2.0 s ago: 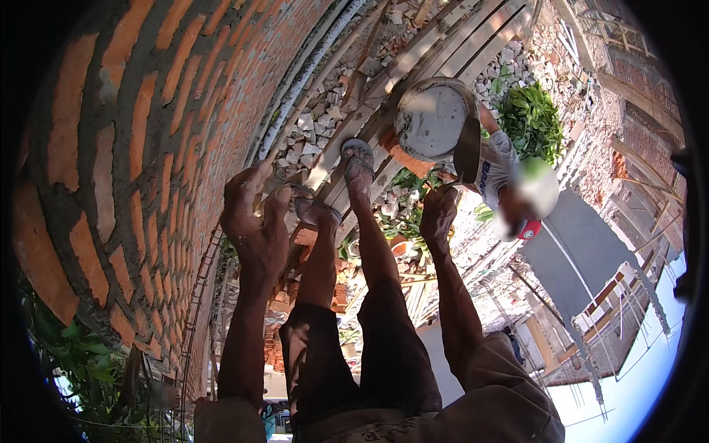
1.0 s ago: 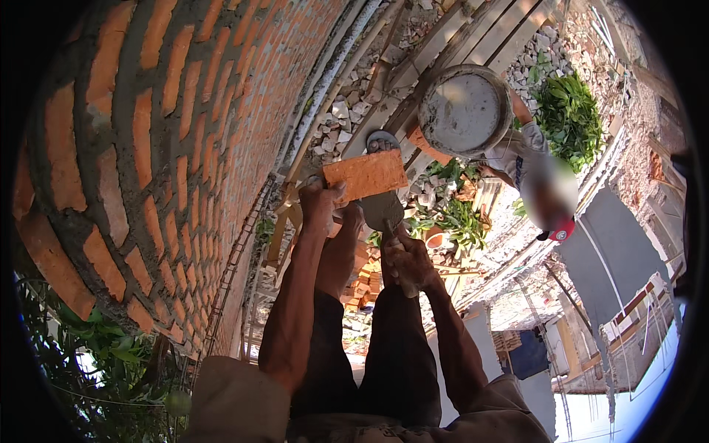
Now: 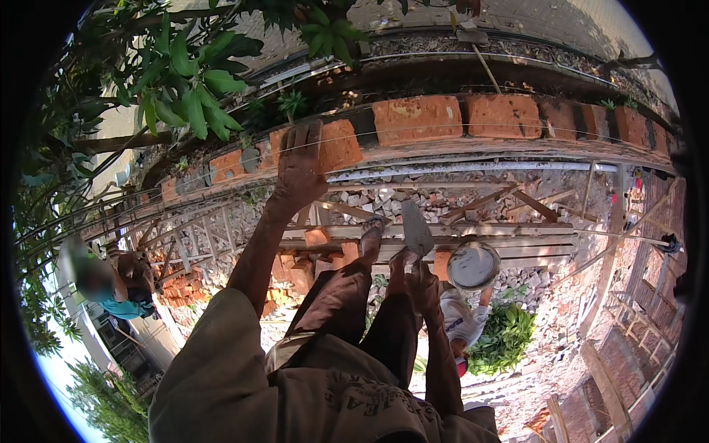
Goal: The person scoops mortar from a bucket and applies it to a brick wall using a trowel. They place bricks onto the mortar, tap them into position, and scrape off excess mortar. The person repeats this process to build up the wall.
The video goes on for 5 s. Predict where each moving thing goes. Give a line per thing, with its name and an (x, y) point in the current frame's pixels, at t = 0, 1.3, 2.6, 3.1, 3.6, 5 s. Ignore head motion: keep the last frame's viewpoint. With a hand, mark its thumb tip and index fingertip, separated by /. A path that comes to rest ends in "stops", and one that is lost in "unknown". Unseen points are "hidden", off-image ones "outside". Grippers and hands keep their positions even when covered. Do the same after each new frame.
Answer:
steel trowel with wooden handle: (417, 233) (375, 191) (337, 178) (293, 175) (333, 216) (480, 289)
orange clay brick: (328, 148) (336, 135) (341, 129) (344, 131) (334, 131) hidden
left hand: (318, 167)/(319, 121) (325, 138)/(330, 109) (308, 117)/(307, 99) (314, 132)/(297, 123) (250, 144)/(249, 139) (371, 279)/(374, 266)
right hand: (408, 277)/(416, 270) (350, 248)/(368, 226) (332, 236)/(340, 225) (286, 200)/(286, 202) (339, 265)/(345, 254) (461, 309)/(465, 312)

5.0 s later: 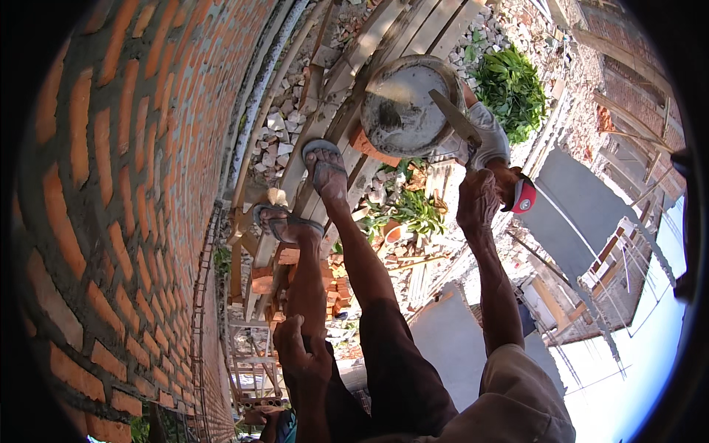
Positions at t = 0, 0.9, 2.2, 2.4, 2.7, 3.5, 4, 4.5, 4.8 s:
steel trowel with wooden handle: (458, 122) (506, 105) (418, 24) (423, 10) (457, 34) (386, 116) (384, 96) (374, 102) (383, 111)
left hand: (317, 332)/(300, 320) (327, 323)/(308, 315) (325, 323)/(309, 318) (326, 322)/(309, 316) (315, 293)/(303, 283) (309, 120)/(345, 121) (303, 118)/(344, 121) (311, 111)/(345, 117) (313, 112)/(350, 117)
right hand: (466, 177)/(476, 175) (479, 143)/(476, 141) (438, 99)/(443, 97) (450, 73)/(453, 73) (493, 93)/(495, 73) (410, 135)/(397, 156) (397, 119)/(401, 119) (384, 125)/(393, 136) (403, 126)/(393, 151)

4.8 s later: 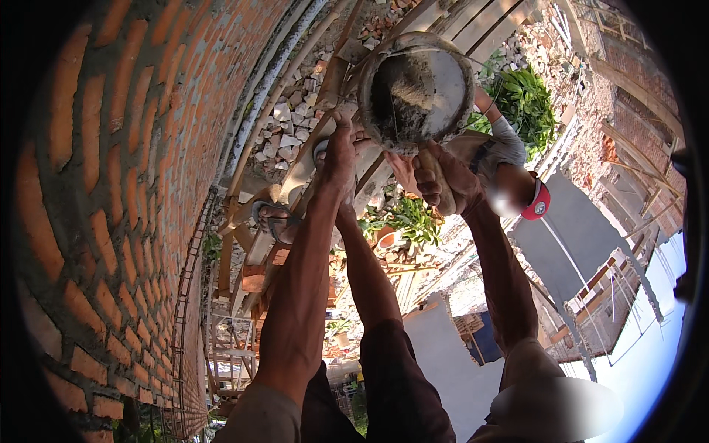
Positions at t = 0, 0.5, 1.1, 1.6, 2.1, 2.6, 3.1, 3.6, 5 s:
steel trowel with wooden handle: (412, 120) (409, 108) (403, 115) (452, 144) hidden hidden hidden hidden hidden
left hand: (338, 109)/(373, 120) (320, 115)/(354, 127) (226, 314)/(234, 308) (250, 381)/(255, 372) (246, 404)/(252, 397) (255, 407)/(263, 398) (248, 416)/(253, 408) (250, 411)/(256, 406) (252, 405)/(263, 400)
right hand: (431, 139)/(418, 164) (425, 144)/(431, 146) (415, 156)/(420, 174) (429, 276)/(435, 284) unknown

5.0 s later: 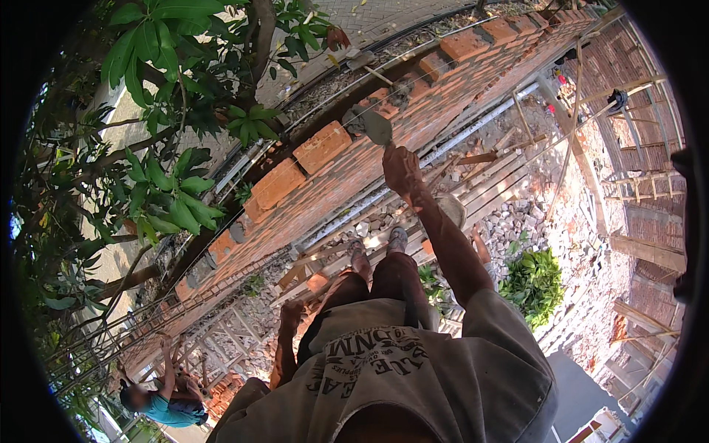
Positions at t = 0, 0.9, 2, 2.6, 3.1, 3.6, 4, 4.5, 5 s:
steel trowel with wooden handle: (379, 130) (357, 138) (406, 125) (345, 146) (318, 164) (311, 163) (315, 169) (296, 193) (403, 226)
left hand: (300, 300)/(303, 307) (298, 302)/(300, 307) (297, 299)/(299, 304) (300, 305)/(303, 311) (304, 306)/(305, 306) (302, 304)/(303, 307) (288, 265)/(283, 261) (274, 195)/(267, 177) (260, 176)/(251, 168)
right hand: (390, 159)/(393, 154) (365, 161)/(371, 160) (405, 157)/(410, 160) (369, 162)/(374, 160) (333, 193)/(340, 193) (327, 199)/(333, 196) (331, 202)/(335, 195) (301, 207)/(292, 213) (408, 251)/(411, 250)

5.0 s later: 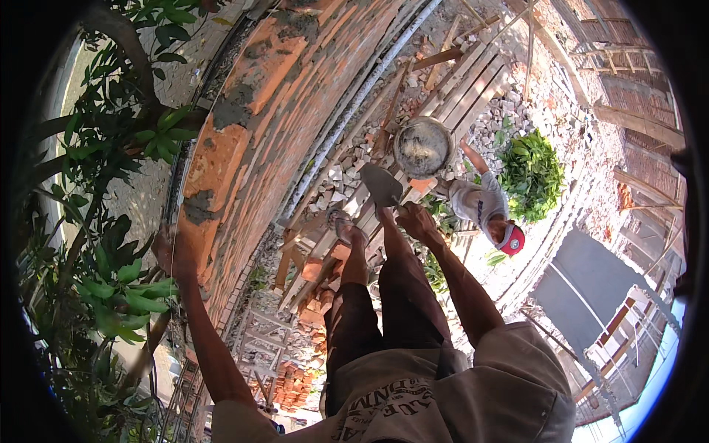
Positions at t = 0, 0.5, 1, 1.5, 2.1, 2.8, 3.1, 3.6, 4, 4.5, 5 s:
steel trowel with wooden handle: (382, 186) (422, 156) (415, 157) (419, 155) (410, 147) (393, 151) (338, 81) (279, 31) (296, 44) (379, 150) (413, 148)
left hand: (178, 228)/(165, 222) (140, 255)/(134, 252) (137, 271)/(118, 260) (141, 269)/(121, 256) (137, 262)/(120, 253) (172, 231)/(172, 234) (180, 223)/(191, 238) (185, 214)/(192, 229) (184, 215)/(189, 226) (173, 224)/(178, 232) (143, 252)/(133, 245)
right hand: (401, 216)/(404, 213) (439, 175)/(442, 166) (411, 169)/(408, 177) (420, 172)/(421, 178) (404, 161)/(402, 171) (389, 190)/(386, 200) (335, 140)/(330, 156) (274, 89)/(250, 111) (336, 89)/(313, 110) (400, 188)/(407, 186) (431, 163)/(432, 160)

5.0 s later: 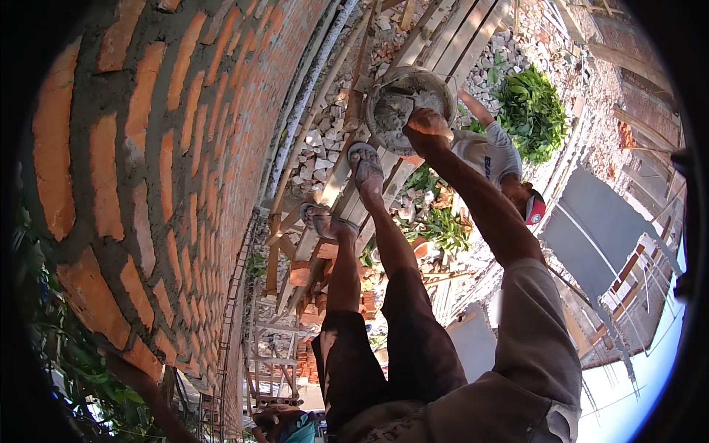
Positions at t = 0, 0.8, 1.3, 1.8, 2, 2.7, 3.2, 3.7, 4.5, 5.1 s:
steel trowel with wooden handle: (397, 111) (408, 124) (362, 126) (33, 185) (51, 135) (355, 49) hidden hidden (68, 279) (88, 314)
left hand: (108, 350)/(99, 337) (110, 356)/(96, 344) (121, 317)/(133, 314) (116, 317)/(136, 321) (121, 310)/(139, 316) (156, 309)/(134, 311) (294, 344)/(291, 340) (318, 353)/(328, 348) (308, 355)/(318, 350) (306, 361)/(316, 356)
right hand: (425, 129)/(427, 124) (403, 149)/(402, 162) (437, 180)/(443, 183) unknown

